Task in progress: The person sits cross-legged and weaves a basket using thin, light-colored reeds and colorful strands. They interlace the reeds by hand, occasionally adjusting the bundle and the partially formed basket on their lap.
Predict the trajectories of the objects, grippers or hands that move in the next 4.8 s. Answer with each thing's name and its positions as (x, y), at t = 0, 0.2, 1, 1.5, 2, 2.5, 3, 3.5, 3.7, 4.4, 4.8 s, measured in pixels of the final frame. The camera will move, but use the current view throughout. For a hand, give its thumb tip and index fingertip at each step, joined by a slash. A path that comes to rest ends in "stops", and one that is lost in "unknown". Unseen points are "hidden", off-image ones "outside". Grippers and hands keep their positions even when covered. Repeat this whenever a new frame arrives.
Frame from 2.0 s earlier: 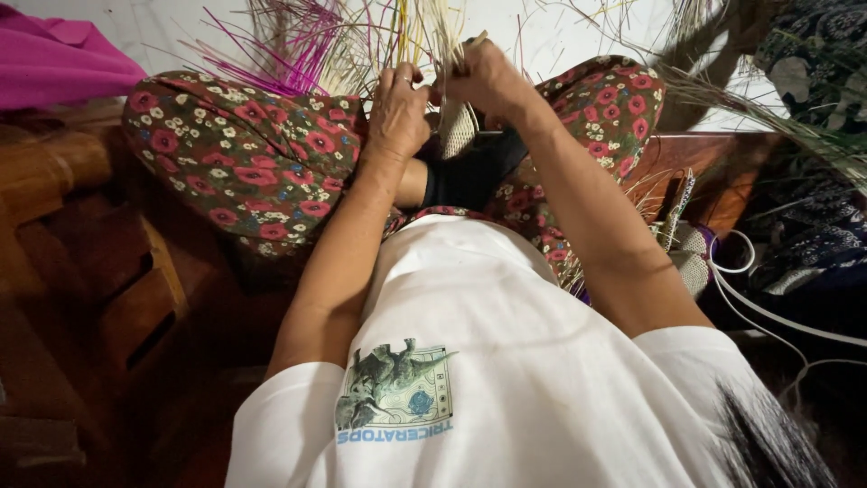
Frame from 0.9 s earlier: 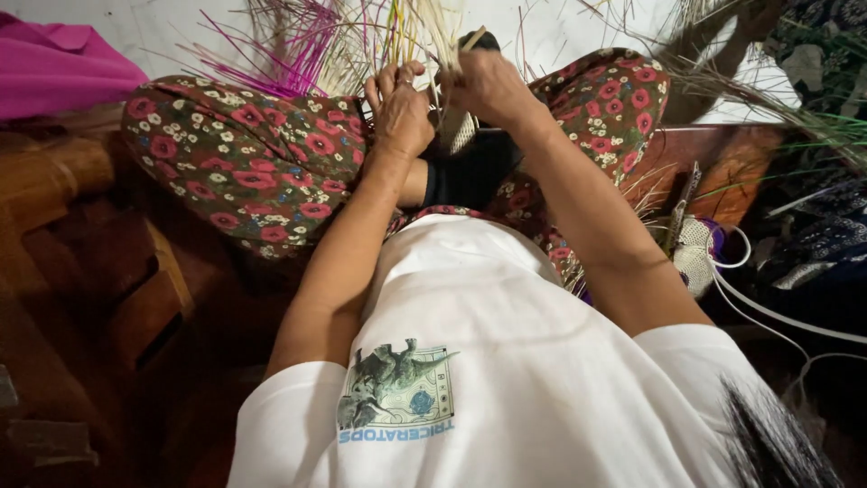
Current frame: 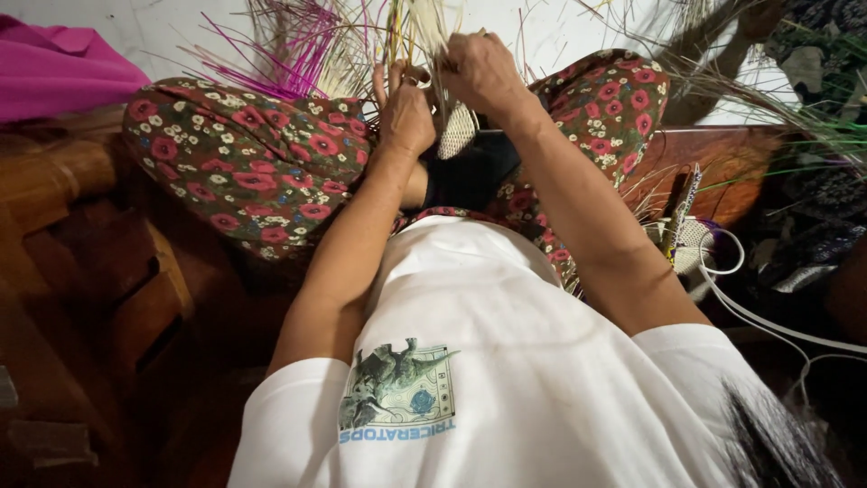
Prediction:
left hand: (426, 110)/(427, 115) (423, 105)/(433, 100) (428, 114)/(437, 102) (429, 111)/(430, 95) (432, 95)/(434, 88) (434, 105)/(435, 100) (440, 109)/(436, 106) (427, 101)/(419, 71) (433, 109)/(435, 104) (431, 104)/(420, 73) (434, 112)/(433, 102)
right hand: (447, 64)/(458, 75) (451, 88)/(461, 93) (466, 95)/(469, 98) (464, 103)/(470, 99) (455, 87)/(453, 92) (459, 99)/(470, 101) (455, 103)/(451, 98) (461, 90)/(467, 99) (461, 99)/(458, 101) (458, 84)/(465, 94) (463, 78)/(459, 83)

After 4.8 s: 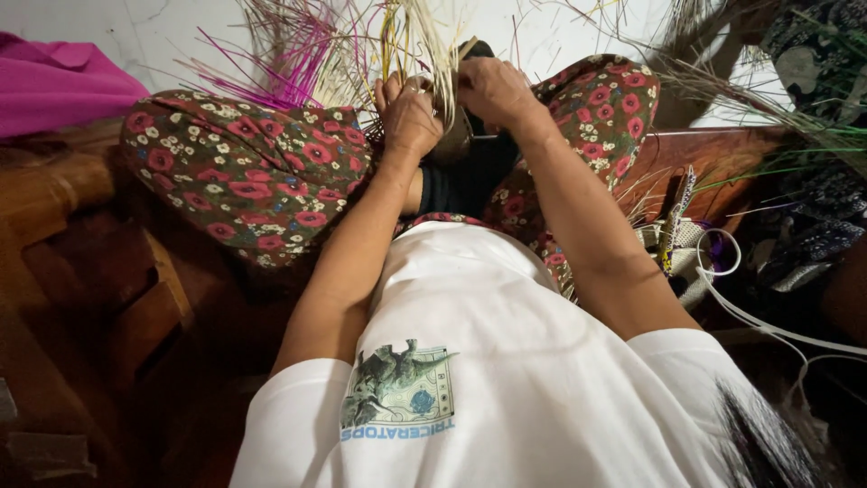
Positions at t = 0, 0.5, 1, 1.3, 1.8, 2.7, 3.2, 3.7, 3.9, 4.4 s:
partly woven reed basket: (448, 125) (448, 123) (447, 123) (448, 122) (445, 120) (435, 120) (451, 126) (467, 135) (469, 135) (470, 128)
left hand: (431, 121)/(430, 110) (429, 112)/(432, 102) (435, 108)/(412, 79) (432, 114)/(431, 105) (431, 103)/(420, 79) (433, 62)/(417, 58) outside unknown
right hand: (458, 87)/(455, 92) (456, 82)/(454, 90) (451, 90)/(452, 100) (456, 89)/(449, 92) (449, 87)/(443, 81) (443, 63)/(443, 70) (467, 159)/(468, 192) (598, 297)/(586, 305) (594, 291)/(602, 303) (481, 101)/(494, 116)

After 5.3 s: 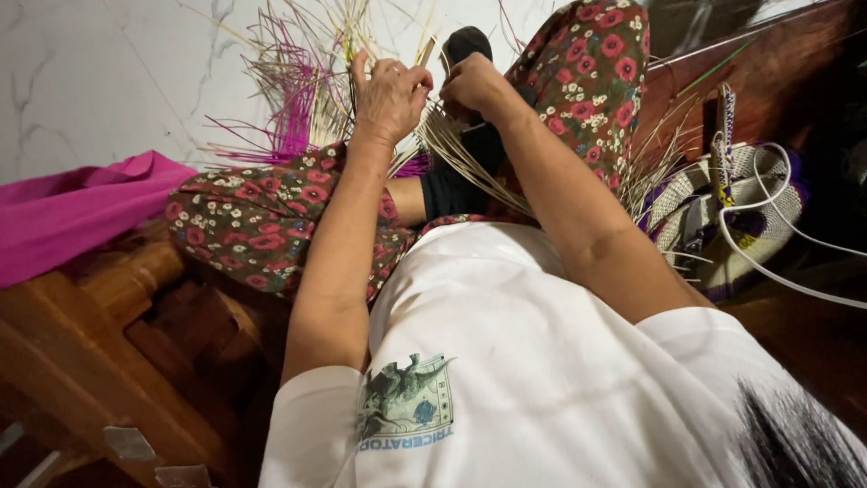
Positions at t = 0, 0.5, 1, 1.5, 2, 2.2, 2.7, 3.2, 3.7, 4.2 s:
left hand: (426, 90)/(431, 90) (446, 66)/(416, 84) (421, 97)/(409, 104) (421, 102)/(421, 115) (449, 46)/(438, 53) (443, 74)/(431, 84) (423, 87)/(415, 93) (417, 102)/(416, 113) (433, 55)/(425, 67) (437, 69)/(417, 81)
right hand: (438, 96)/(441, 96) (440, 84)/(449, 102) (447, 109)/(429, 110) (436, 109)/(430, 109) (434, 94)/(441, 105) (430, 89)/(438, 99) (425, 97)/(429, 108) (431, 109)/(427, 110) (424, 91)/(432, 98) (426, 94)/(439, 105)

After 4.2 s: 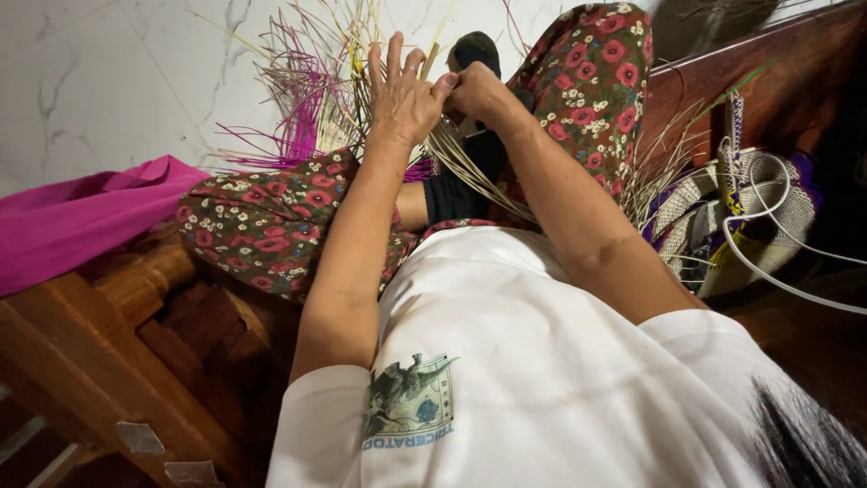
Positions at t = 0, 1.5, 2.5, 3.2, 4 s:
left hand: (452, 74)/(432, 85) (456, 56)/(462, 58) (454, 71)/(423, 92) (422, 110)/(411, 112) (418, 102)/(416, 114)
right hand: (441, 98)/(453, 109) (436, 93)/(443, 101) (445, 90)/(445, 108) (436, 108)/(436, 113) (432, 108)/(425, 108)

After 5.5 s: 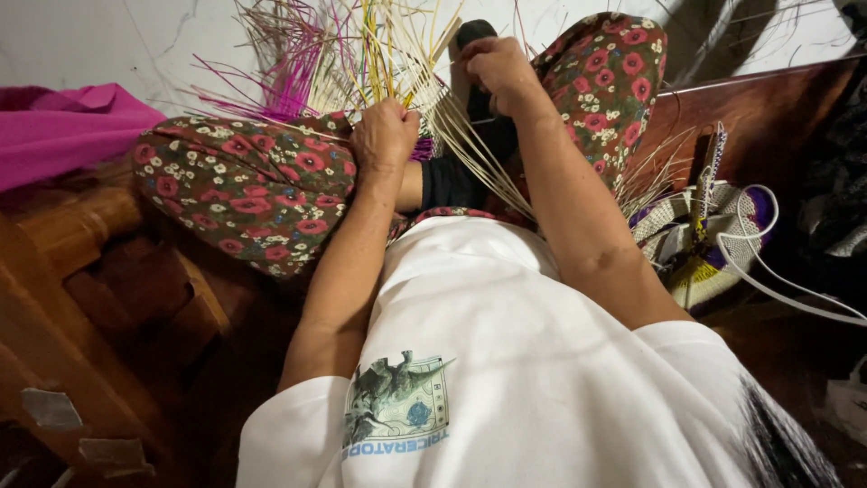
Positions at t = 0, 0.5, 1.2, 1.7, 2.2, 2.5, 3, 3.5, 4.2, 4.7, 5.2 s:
partly woven reed basket: (423, 103) (423, 97) (422, 101) (429, 105) (415, 96) (420, 94) (417, 94) (422, 103) (436, 104) (432, 103) (439, 109)
left hand: (412, 112)/(405, 126) (420, 109)/(410, 120) (411, 115)/(404, 123) (416, 116)/(404, 125) (219, 108)/(200, 107) (178, 109)/(156, 113) (195, 210)/(178, 205) (192, 199)/(184, 197) (436, 106)/(420, 95) (429, 91)/(420, 85) (416, 106)/(425, 90)
right hand: (467, 72)/(455, 61) (441, 99)/(436, 68) (461, 72)/(454, 70) (442, 84)/(446, 94) (437, 76)/(441, 86) (444, 75)/(446, 82) (448, 77)/(449, 80) (470, 98)/(472, 98) (475, 113)/(480, 111) (469, 121)/(455, 109) (428, 77)/(424, 73)

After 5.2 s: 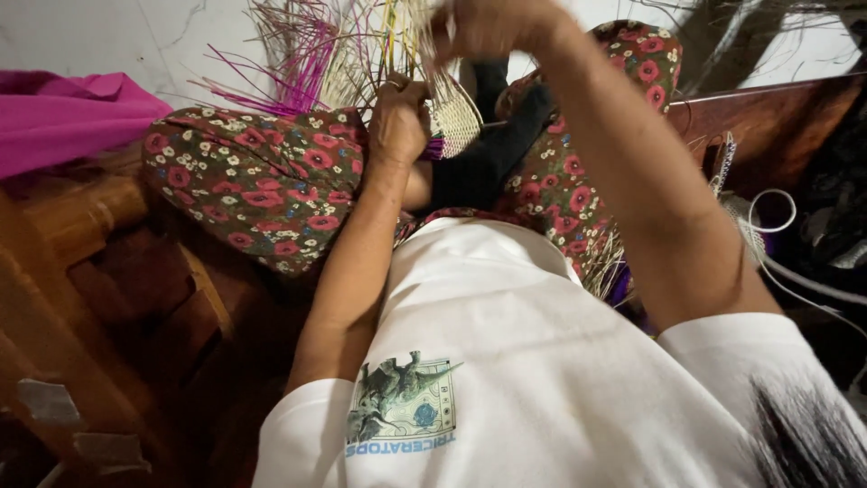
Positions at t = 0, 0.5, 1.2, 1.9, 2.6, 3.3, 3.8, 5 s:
left hand: (421, 111)/(430, 95) (403, 110)/(415, 93) (416, 109)/(412, 88) (429, 105)/(428, 111) (417, 103)/(412, 99) (421, 112)/(420, 104) (416, 116)/(421, 111) (409, 116)/(415, 105)
right hand: (436, 84)/(431, 79) (454, 99)/(446, 96) (441, 122)/(445, 117) (415, 73)/(427, 78) (450, 123)/(464, 121) (436, 104)/(450, 105) (440, 86)/(453, 90) (444, 92)/(445, 95)

